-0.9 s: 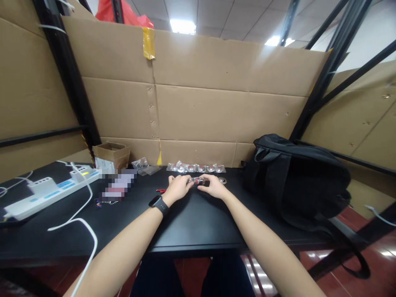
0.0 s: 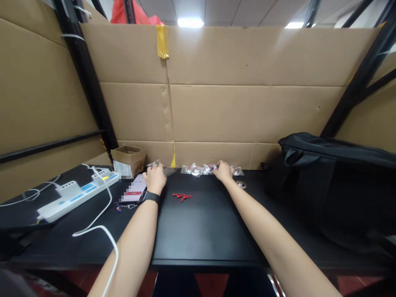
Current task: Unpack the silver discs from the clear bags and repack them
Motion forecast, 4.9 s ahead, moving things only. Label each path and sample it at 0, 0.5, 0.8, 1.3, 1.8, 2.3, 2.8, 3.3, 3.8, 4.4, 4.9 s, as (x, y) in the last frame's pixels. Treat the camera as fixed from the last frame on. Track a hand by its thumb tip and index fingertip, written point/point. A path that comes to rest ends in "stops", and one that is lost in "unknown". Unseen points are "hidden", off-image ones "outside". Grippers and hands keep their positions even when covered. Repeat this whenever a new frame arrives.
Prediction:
small clear plastic bag: hidden (178, 177) (195, 184) (200, 185) stops
silver disc: (241, 184) (240, 183) (240, 183) (241, 184) (230, 178) (220, 181) (219, 180) (218, 180) (219, 190) (220, 198) (220, 197)
small red peg: (185, 196) (185, 196) (185, 196) (187, 196) (207, 179) (212, 180) (213, 178) (215, 180) (221, 189) (220, 192) (220, 191)
small red peg: hidden hidden hidden hidden hidden hidden hidden hidden hidden (186, 197) (200, 184)
left hand: (163, 174)/(165, 168) (175, 184)/(178, 182) (185, 189)/(190, 189) (186, 199)/(188, 196) (209, 184)/(209, 182) (216, 182)/(216, 185) (215, 180)/(216, 185) (218, 180)/(218, 185) (207, 176)/(208, 177) (184, 199)/(185, 197) (201, 188)/(200, 188)
right hand: (214, 170)/(217, 166) (232, 177)/(230, 172) (241, 187)/(237, 178) (241, 188)/(237, 182) (226, 183)/(228, 174) (218, 189)/(220, 178) (219, 187)/(222, 177) (220, 187)/(219, 182) (222, 186)/(221, 189) (223, 186)/(222, 187) (238, 188)/(234, 181)

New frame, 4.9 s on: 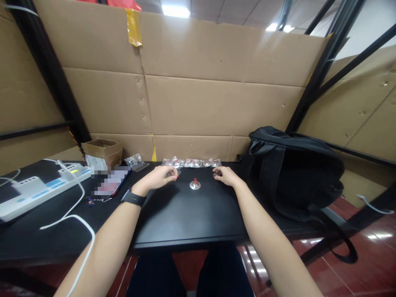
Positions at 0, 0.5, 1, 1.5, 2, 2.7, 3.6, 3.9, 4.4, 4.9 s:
silver disc: (217, 175) (213, 168) (192, 171) (190, 174) (190, 174) (201, 178) (208, 183) stops
small red peg: (195, 181) (195, 181) (195, 181) (195, 181) (195, 181) (195, 181) (191, 183) (190, 183) (189, 184) (188, 186)
small red peg: (177, 175) (187, 174) (190, 173) (188, 174) (192, 175) (203, 175) (209, 180) stops
left hand: (177, 179)/(177, 179) (188, 171)/(188, 174) (194, 173)/(194, 175) (191, 174)/(192, 175) (191, 172)/(192, 174) (190, 179)/(195, 175) (192, 182)/(191, 187) stops
right hand: (215, 179)/(212, 173) (209, 171)/(208, 164) (193, 178)/(193, 171) (190, 179)/(192, 173) (195, 174)/(193, 175) (204, 171)/(203, 173) (210, 184)/(208, 183) (211, 182)/(208, 183) (213, 183)/(205, 180) (209, 182)/(205, 182)

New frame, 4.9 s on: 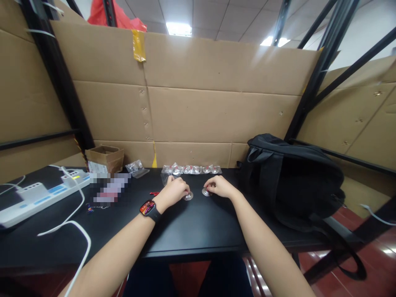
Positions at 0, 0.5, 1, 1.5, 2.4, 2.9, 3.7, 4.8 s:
silver disc: (188, 196) (189, 192) (190, 185) (189, 184) (185, 176) (183, 176) (186, 174) (189, 179)
silver disc: (206, 192) (207, 193) (207, 191) (198, 181) (198, 180) (199, 183) (194, 175) (192, 179)
small red peg: (187, 192) (188, 188) (188, 183) (188, 182) (183, 175) (182, 175) (185, 175) hidden
small red peg: (207, 188) (209, 189) (209, 187) (201, 180) (201, 180) (201, 182) (197, 175) hidden
left hand: (189, 190)/(189, 195) (188, 186)/(186, 190) (189, 182)/(188, 184) (188, 182)/(187, 183) (183, 174)/(184, 175) (182, 173)/(183, 174) (185, 173)/(186, 177) (190, 179)/(192, 181)
right hand: (209, 188)/(204, 189) (210, 191)/(208, 191) (211, 188)/(210, 190) (202, 180)/(203, 182) (203, 178)/(202, 181) (202, 182)/(203, 183) (199, 175)/(199, 177) (190, 184)/(190, 174)

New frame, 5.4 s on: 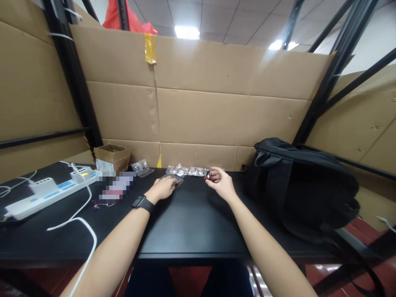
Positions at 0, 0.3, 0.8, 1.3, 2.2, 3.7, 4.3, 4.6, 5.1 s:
small clear plastic bag: (178, 180) (186, 185) (194, 190) (193, 190) (194, 189) (194, 187) (194, 186) (196, 186) (196, 191)
silver disc: (209, 176) (205, 180) (200, 193) (197, 193) (195, 190) (194, 188) (194, 186) (197, 185) hidden
silver disc: (210, 175) (207, 179) (203, 192) (200, 192) (198, 190) (196, 188) (196, 186) (198, 185) hidden
small red peg: (213, 177) (209, 179) (204, 189) (200, 189) hidden hidden hidden hidden hidden
left hand: (174, 186)/(178, 184) (185, 192)/(187, 186) (190, 192)/(195, 188) (190, 193)/(196, 188) (191, 187)/(194, 186) (192, 196)/(199, 184) (193, 197)/(194, 183) (194, 199)/(197, 184) (184, 186)/(190, 184)
right hand: (207, 181)/(209, 170) (204, 185)/(206, 176) (202, 197)/(200, 192) (199, 200)/(198, 193) (194, 196)/(199, 192) (197, 193)/(200, 189) (197, 192)/(201, 187) (197, 189)/(199, 184) (207, 191)/(204, 186)

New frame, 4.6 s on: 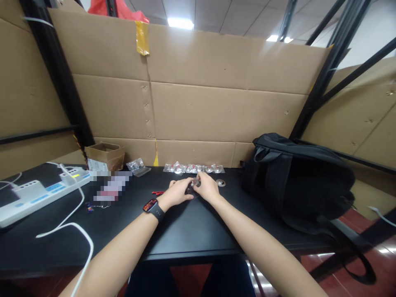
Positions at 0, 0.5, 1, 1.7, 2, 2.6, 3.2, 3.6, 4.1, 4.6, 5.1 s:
small clear plastic bag: (195, 183) (196, 189) (195, 185) (195, 187) (197, 188) (196, 179) (207, 166) (206, 166) (215, 168) stops
small clear plastic bag: hidden hidden hidden hidden hidden hidden hidden hidden hidden (183, 179) (174, 178)
left hand: (193, 196)/(196, 181) (183, 184)/(189, 182) (189, 184)/(189, 186) (189, 186)/(190, 179) (191, 189)/(194, 187) (192, 182)/(191, 187) (183, 188)/(183, 188) (159, 178)/(156, 171) unknown
right hand: (195, 186)/(198, 181) (206, 188)/(203, 183) (200, 189)/(199, 186) (202, 185)/(197, 182) (202, 191)/(194, 185) (198, 184)/(199, 175) (210, 167)/(212, 163) (210, 168)/(212, 163) (217, 174)/(215, 170) (220, 187)/(216, 176) (220, 186)/(217, 179)

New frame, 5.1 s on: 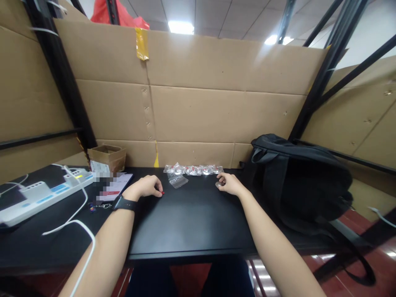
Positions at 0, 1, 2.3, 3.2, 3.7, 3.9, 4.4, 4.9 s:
silver disc: (220, 183) (196, 180) (196, 182) (199, 181) (197, 184) (199, 192) (200, 189) (201, 189)
small red peg: (162, 193) (193, 179) (193, 181) (198, 181) (199, 184) (200, 188) (202, 185) (203, 184)
left hand: (160, 196)/(161, 193) (196, 181)/(196, 182) (193, 182)/(194, 182) (194, 181)/(196, 182) (190, 176)/(192, 174) (193, 184)/(194, 181) (158, 190)/(161, 189) (159, 190)/(159, 192)
right hand: (219, 187)/(217, 180) (195, 187)/(196, 177) (194, 188)/(196, 180) (200, 176)/(198, 181) (199, 184)/(199, 185) (202, 187)/(201, 188) (204, 182)/(203, 183) (221, 189)/(217, 181)

